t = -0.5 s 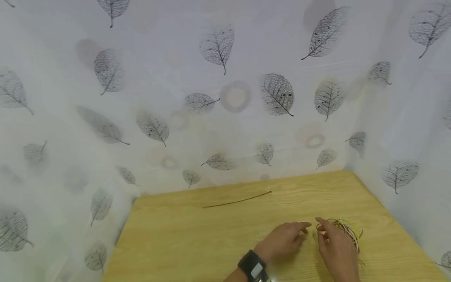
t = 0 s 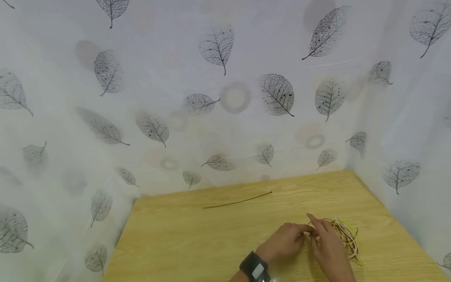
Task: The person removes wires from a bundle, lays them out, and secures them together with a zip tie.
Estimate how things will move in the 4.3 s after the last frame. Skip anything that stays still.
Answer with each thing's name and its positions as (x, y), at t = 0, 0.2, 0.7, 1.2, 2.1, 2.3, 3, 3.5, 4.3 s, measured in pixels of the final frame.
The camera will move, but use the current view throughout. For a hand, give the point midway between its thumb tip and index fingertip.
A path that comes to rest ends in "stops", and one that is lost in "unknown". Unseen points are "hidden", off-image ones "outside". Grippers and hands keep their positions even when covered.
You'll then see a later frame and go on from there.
bundle of colored wires: (345, 236) (344, 235) (338, 229) (333, 232) (329, 240) (330, 240) (331, 239) (329, 241) (326, 232)
dark brown wire: hidden (317, 219) (310, 229) (298, 228) (281, 226) (279, 226) (271, 225) (262, 227) (242, 242)
left hand: (311, 234) (310, 234) (298, 230) (271, 224) (226, 225) (220, 226) (203, 228) (193, 232) (175, 243)
right hand: (310, 228) (312, 233) (318, 240) (326, 241) (336, 233) (339, 232) (337, 228) (331, 227) (311, 244)

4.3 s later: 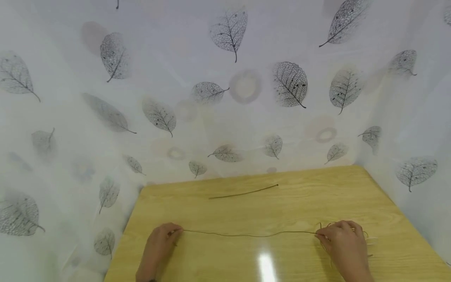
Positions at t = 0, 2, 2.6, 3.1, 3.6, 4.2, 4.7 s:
bundle of colored wires: (330, 228) (330, 228) (330, 228) (343, 227) (350, 228) (352, 230) (329, 223)
dark brown wire: (249, 235) (245, 266) stops
yellow wire: hidden hidden hidden hidden (307, 233) (306, 236) (295, 220)
left hand: (181, 232) (186, 237) (229, 230) (283, 235) (303, 238) (303, 238) (269, 215)
right hand: (318, 239) (319, 247) (320, 252) (317, 239) (310, 240) (309, 241) (328, 234)

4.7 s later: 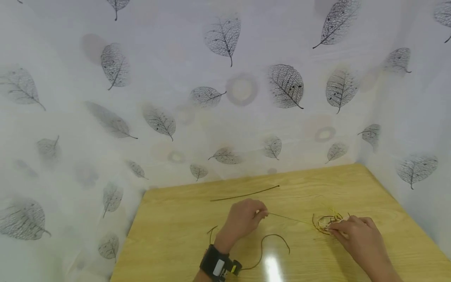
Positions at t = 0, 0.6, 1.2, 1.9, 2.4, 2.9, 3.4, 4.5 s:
bundle of colored wires: (327, 222) (325, 219) (341, 227) (342, 226) (343, 228) (345, 228) (346, 229) (346, 221)
yellow wire: (295, 220) (281, 214) (275, 212) (269, 210) (265, 210) (263, 211) (260, 212) (255, 239)
left hand: (269, 216) (234, 211) (208, 210) (190, 209) (181, 212) (173, 215) (166, 220) (172, 234)
right hand: (329, 234) (334, 222) (345, 219) (348, 214) (349, 211) (352, 210) (353, 210) (340, 249)

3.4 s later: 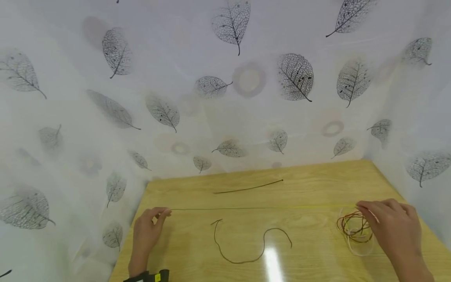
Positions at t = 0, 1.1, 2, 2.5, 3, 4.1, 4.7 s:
bundle of colored wires: (354, 228) (354, 219) (354, 219) (354, 219) (349, 214) (353, 221) (355, 215)
yellow wire: (264, 208) (259, 234) (259, 241) stops
yellow wire: hidden hidden hidden hidden hidden (303, 222) (295, 213)
left hand: (169, 212) (175, 226) (187, 234) (195, 224) (250, 217) (302, 226) (281, 211)
right hand: (361, 207) (345, 246) (324, 248) (329, 231) (321, 237) (302, 230) (310, 218)

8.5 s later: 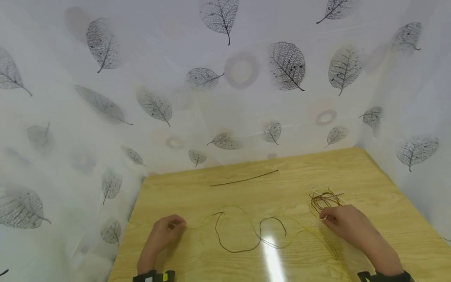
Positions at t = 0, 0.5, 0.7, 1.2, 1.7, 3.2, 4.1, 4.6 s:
bundle of colored wires: (326, 201) (326, 201) (322, 205) (321, 206) (322, 210) (328, 189) (326, 186) (331, 191)
white wire: hidden hidden hidden hidden (310, 191) (282, 184) (259, 201) (256, 222)
left hand: (184, 224) (186, 212) (197, 201) (254, 202) (287, 197) (239, 188) (196, 204) (199, 218)
right hand: (322, 221) (326, 198) (319, 196) (315, 194) (309, 192) (326, 182) (320, 200) (315, 219)

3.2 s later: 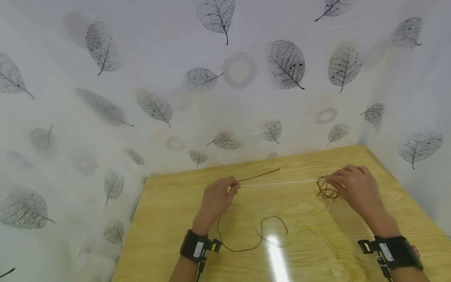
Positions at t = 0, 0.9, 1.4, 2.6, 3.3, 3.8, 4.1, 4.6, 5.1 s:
bundle of colored wires: (328, 188) (326, 185) (331, 190) (331, 190) (331, 190) (331, 190) (317, 197) (307, 202) (308, 199)
white wire: (282, 183) (259, 201) (257, 221) (254, 225) stops
yellow wire: hidden hidden hidden hidden hidden (331, 172) (301, 181) (288, 182) (285, 180)
left hand: (239, 188) (197, 204) (200, 218) (209, 208) (226, 197) (245, 195) (273, 191) (285, 187) (256, 183)
right hand: (327, 181) (321, 199) (316, 218) (310, 209) (340, 182) (328, 172) (304, 178) (294, 181) (315, 181)

